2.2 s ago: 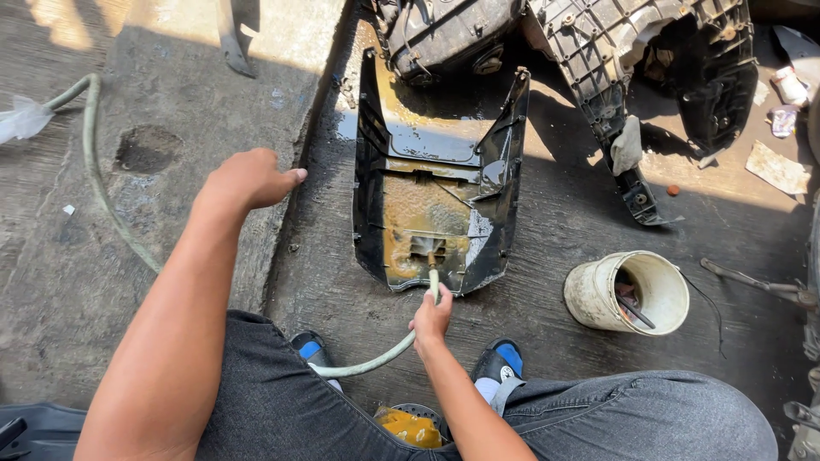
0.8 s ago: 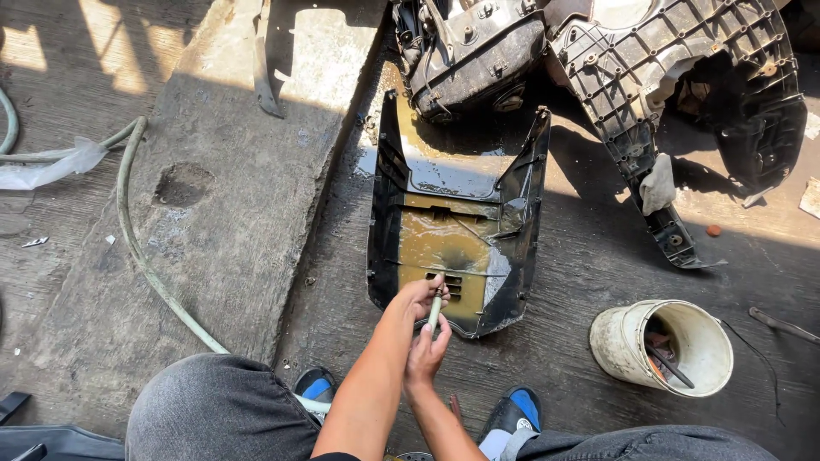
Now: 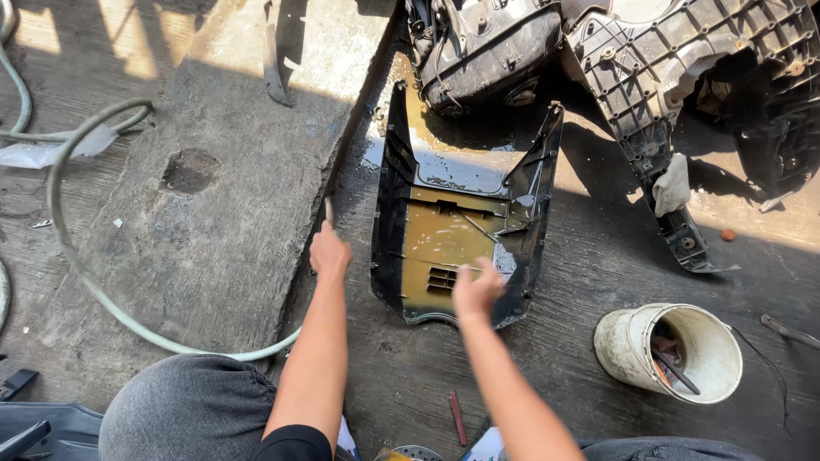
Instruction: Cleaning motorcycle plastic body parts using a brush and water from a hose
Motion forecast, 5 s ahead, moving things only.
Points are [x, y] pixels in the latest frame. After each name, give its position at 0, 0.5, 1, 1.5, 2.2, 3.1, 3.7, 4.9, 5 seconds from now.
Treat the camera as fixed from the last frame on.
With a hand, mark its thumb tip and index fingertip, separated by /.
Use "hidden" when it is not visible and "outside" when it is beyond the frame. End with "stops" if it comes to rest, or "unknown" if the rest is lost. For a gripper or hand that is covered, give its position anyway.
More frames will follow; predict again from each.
black plastic motorcycle body panel: [459, 230] [461, 229] [464, 230] [464, 221] [465, 211] [474, 196] [480, 193] [489, 92] [488, 94]
pale green water hose: [96, 292] [91, 268] stops
left hand: [341, 245]/[329, 228] [389, 265]/[379, 258] [382, 264]/[380, 259] [378, 245]/[374, 237] [379, 205]/[367, 191] [397, 195]/[379, 161] [433, 164]/[415, 134] [452, 2]/outside [452, 4]/outside
right hand: [465, 268]/[475, 262] [522, 300]/[530, 297] [535, 293]/[542, 289] [546, 273]/[552, 270] [562, 233]/[573, 224] [576, 210]/[582, 199] [588, 176]/[586, 182] [612, 15]/[602, 50] [611, 18]/[602, 52]

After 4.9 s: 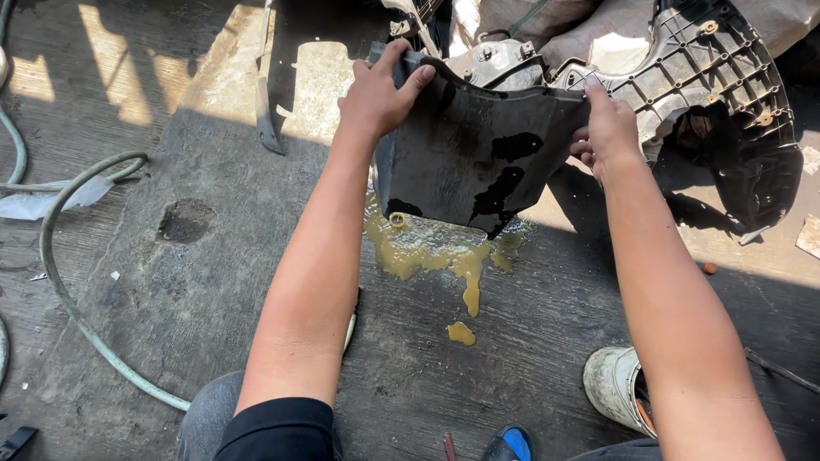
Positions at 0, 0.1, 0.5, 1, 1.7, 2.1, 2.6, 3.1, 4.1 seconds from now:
black plastic motorcycle body panel: [471, 147] [471, 149] [472, 149] [477, 186] [450, 284] [453, 274] [449, 269] [452, 262] [448, 268]
left hand: [430, 66]/[408, 43] [430, 67]/[407, 45] [431, 68]/[409, 48] [430, 131]/[409, 103] [363, 284]/[341, 252] [369, 302]/[359, 273] [377, 324]/[356, 294] [373, 316]/[360, 315] [344, 329]/[333, 331]
right hand: [594, 79]/[586, 109] [594, 82]/[586, 111] [594, 85]/[583, 114] [590, 137]/[593, 161] [558, 305]/[567, 284] [528, 335]/[548, 305] [501, 346]/[520, 324] [501, 328]/[523, 320] [519, 322]/[527, 333]

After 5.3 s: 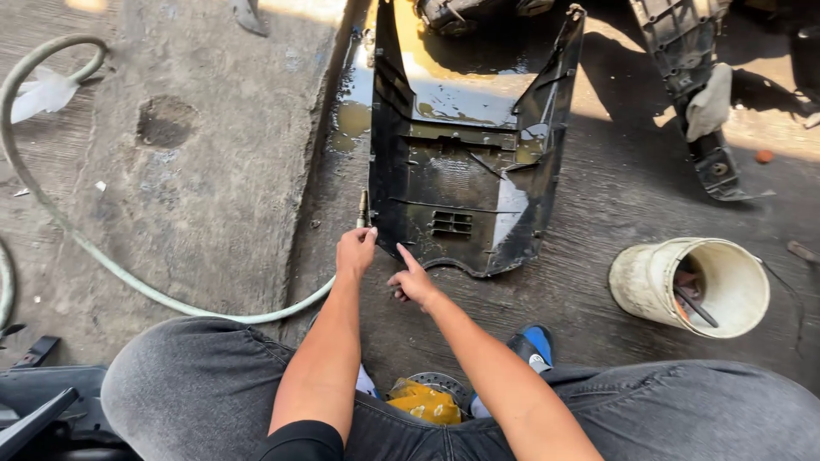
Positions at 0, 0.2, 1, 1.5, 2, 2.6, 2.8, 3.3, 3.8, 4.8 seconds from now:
left hand: [374, 232]/[374, 233] [377, 234]/[379, 235] [380, 233]/[382, 235] [382, 233]/[382, 235] [380, 229]/[379, 229] [381, 230]/[381, 227] [381, 232]/[381, 230] [381, 232]/[381, 230] [380, 231]/[381, 229] [355, 227]/[360, 230]
right hand: [393, 282]/[398, 248] [386, 277]/[392, 242] [390, 273]/[392, 238] [409, 286]/[396, 270] [416, 313]/[428, 297] [393, 268]/[394, 237] [391, 272]/[393, 240] [388, 272]/[392, 238] [397, 271]/[390, 238] [430, 246]/[430, 240]

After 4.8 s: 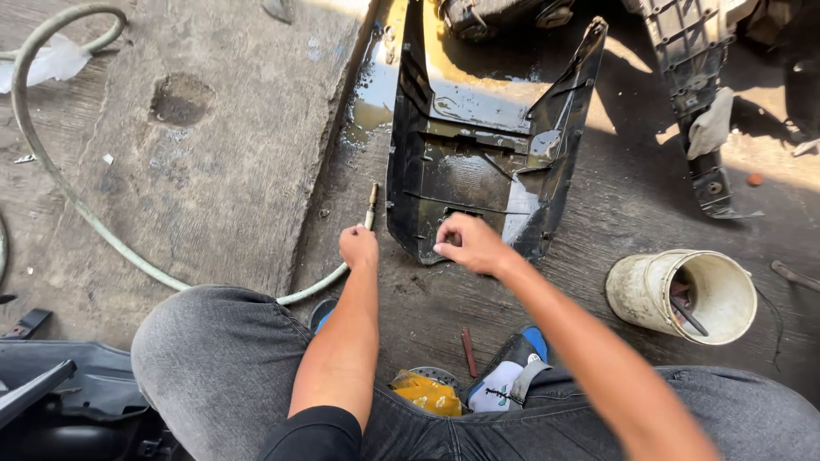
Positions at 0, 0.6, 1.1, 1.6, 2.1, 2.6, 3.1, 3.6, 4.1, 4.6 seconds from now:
white plastic bucket: [682, 296] [682, 296] [682, 296] [691, 307] [640, 257] [628, 264] [628, 264] [628, 264] [664, 268] [694, 263]
small black-handled brush: [688, 318] [688, 318] [688, 318] [688, 318] [688, 318] hidden hidden hidden [702, 278] [610, 228]
orange-handled brush: hidden hidden [642, 280] [642, 280] [642, 280] [642, 280] [642, 280] [678, 268] [722, 255] [629, 228]
left hand: [360, 228]/[364, 231] [358, 217]/[341, 218] [594, 240]/[604, 220] [683, 276]/[652, 257] [639, 232]/[619, 215] [615, 221]/[613, 211] [593, 268]/[586, 264] [625, 253]/[622, 258] [637, 265]/[624, 237] [569, 236]/[554, 235]
right hand: [441, 251]/[440, 245] [527, 359]/[526, 358] outside [816, 324]/[803, 328] [712, 263]/[707, 264] [614, 256]/[614, 251] [638, 288]/[634, 288] [621, 280]/[634, 281] [741, 295]/[729, 305] [606, 249]/[611, 241]

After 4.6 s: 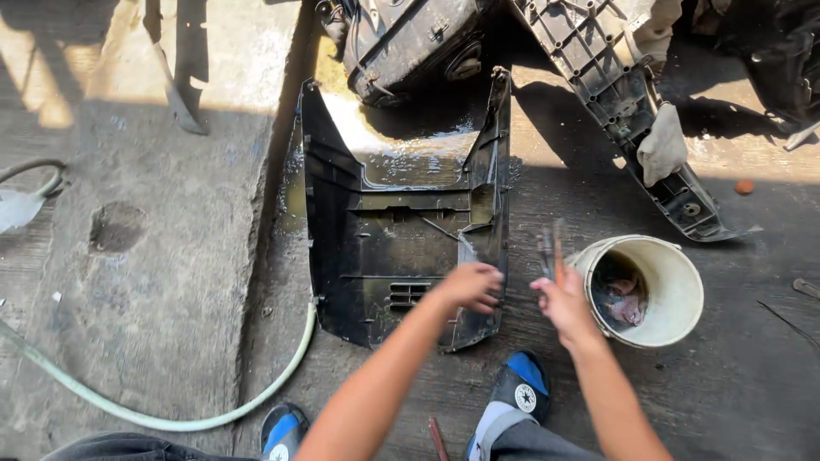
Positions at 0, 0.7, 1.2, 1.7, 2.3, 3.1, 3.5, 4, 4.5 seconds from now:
pale green water hose: [96, 400] [64, 366] [56, 369] [63, 367] stops
small black-handled brush: [547, 254] [529, 259] [530, 284] [534, 267] [498, 215] [388, 270] [389, 260] [379, 238] [385, 238]
orange-handled brush: [559, 254] [536, 260] [525, 269] hidden hidden hidden hidden hidden hidden
left hand: [498, 273]/[491, 270] [327, 320]/[311, 314] [286, 275]/[281, 274] [205, 146]/[184, 144] [320, 231]/[294, 210] [336, 269]/[324, 245] [337, 268]/[327, 246] stops
right hand: [542, 278]/[549, 267] [529, 283]/[537, 268] [533, 288]/[539, 282] [545, 288]/[554, 281] [512, 212]/[514, 204] [394, 274]/[388, 267] [394, 260]/[387, 256] [382, 242]/[379, 235] [394, 240]/[392, 242]

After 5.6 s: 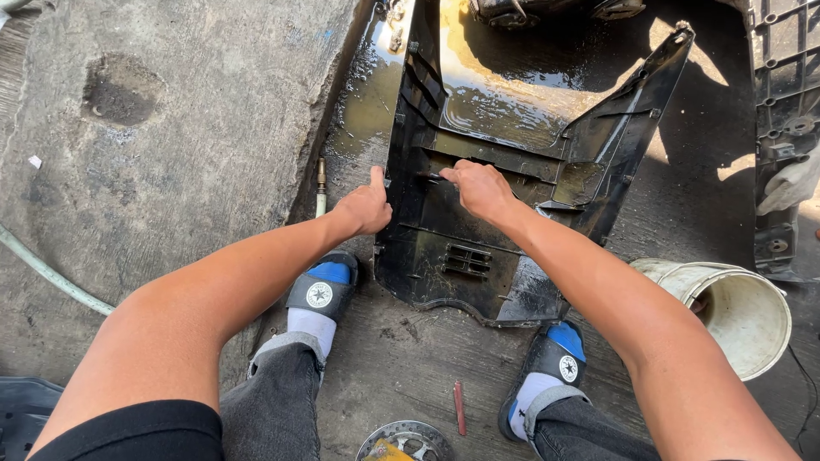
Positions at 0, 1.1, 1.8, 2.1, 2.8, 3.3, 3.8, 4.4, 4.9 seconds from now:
small black-handled brush: [434, 177] [421, 218] [427, 218] [424, 217] [427, 213] [442, 193] [442, 187] [449, 186] [451, 182]
right hand: [457, 179]/[444, 175] [447, 221]/[427, 217] [453, 221]/[432, 218] [451, 220]/[431, 217] [453, 217]/[435, 213] [464, 201]/[448, 194] [462, 196]/[448, 188] [463, 196]/[451, 186] [467, 190]/[454, 181]

